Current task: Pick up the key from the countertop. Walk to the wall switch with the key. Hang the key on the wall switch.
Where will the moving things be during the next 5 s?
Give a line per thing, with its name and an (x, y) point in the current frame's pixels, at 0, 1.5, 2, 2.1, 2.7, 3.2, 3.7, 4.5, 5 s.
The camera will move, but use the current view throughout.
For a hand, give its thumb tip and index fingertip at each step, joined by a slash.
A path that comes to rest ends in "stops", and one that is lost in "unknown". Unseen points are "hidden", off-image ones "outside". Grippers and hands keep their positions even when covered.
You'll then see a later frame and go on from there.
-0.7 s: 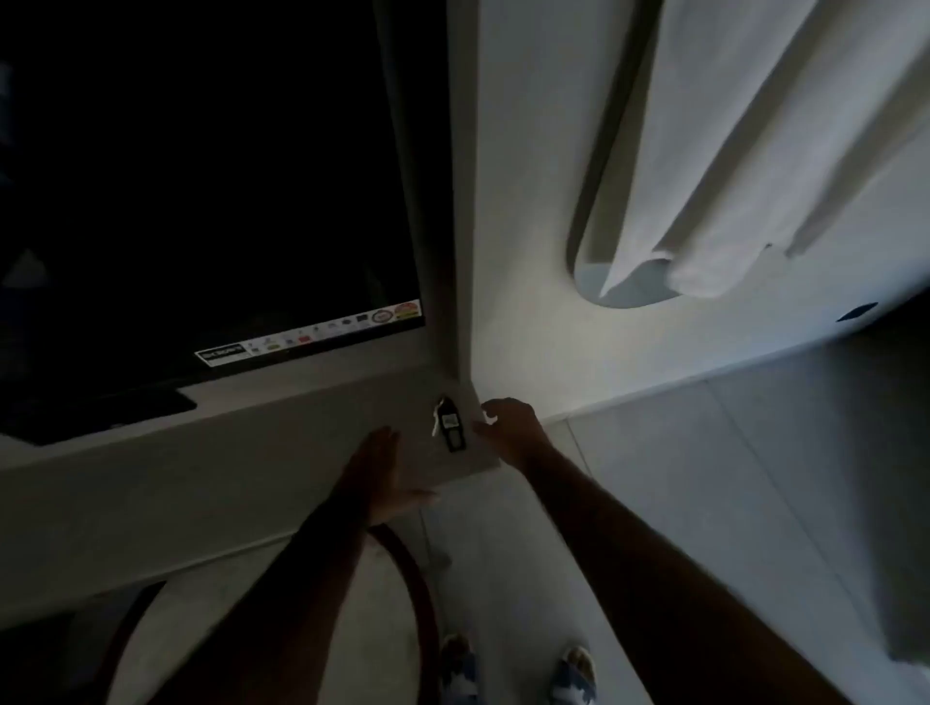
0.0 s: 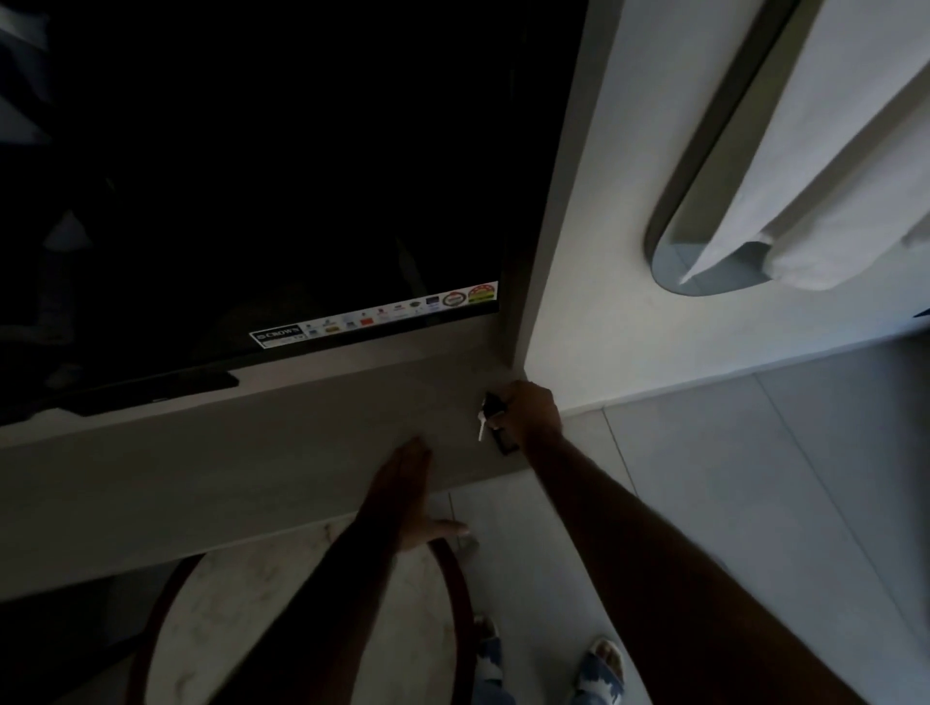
key with black tag keychain: (497, 422) outside hidden hidden hidden hidden hidden outside outside
left hand: (467, 523)/(424, 439) outside unknown
right hand: (490, 425)/(499, 404) outside unknown

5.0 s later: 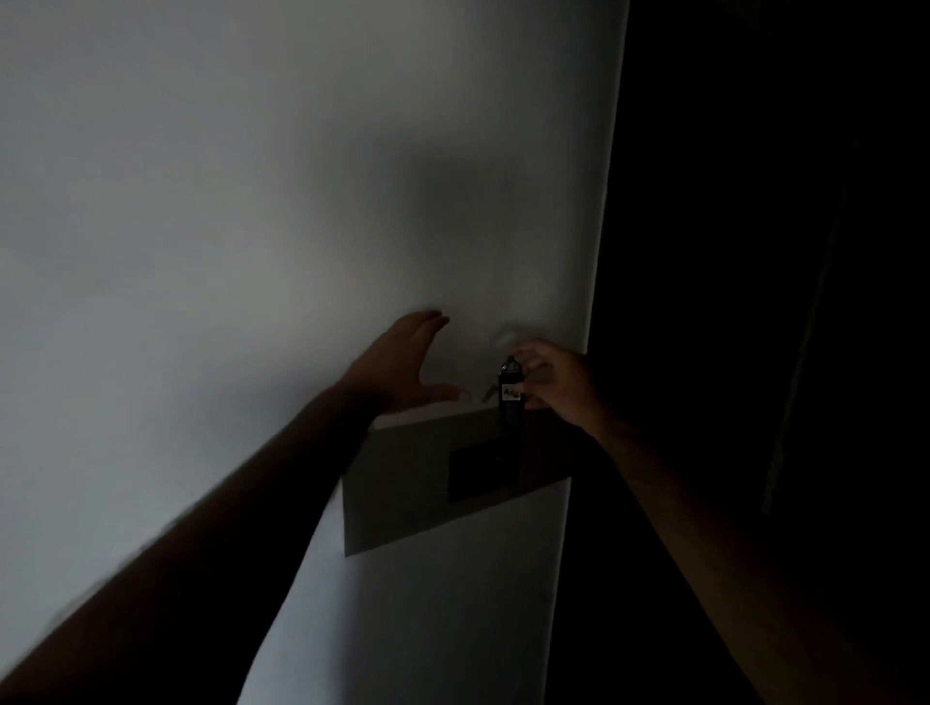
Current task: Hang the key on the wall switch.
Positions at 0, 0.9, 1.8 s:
key with black tag keychain: (510, 391) (513, 417) (500, 444)
left hand: (467, 394)/(440, 315) (498, 377)/(452, 315) (497, 383)/(454, 315)
right hand: (515, 391)/(507, 357) (518, 413)/(512, 394) (508, 442)/(497, 420)

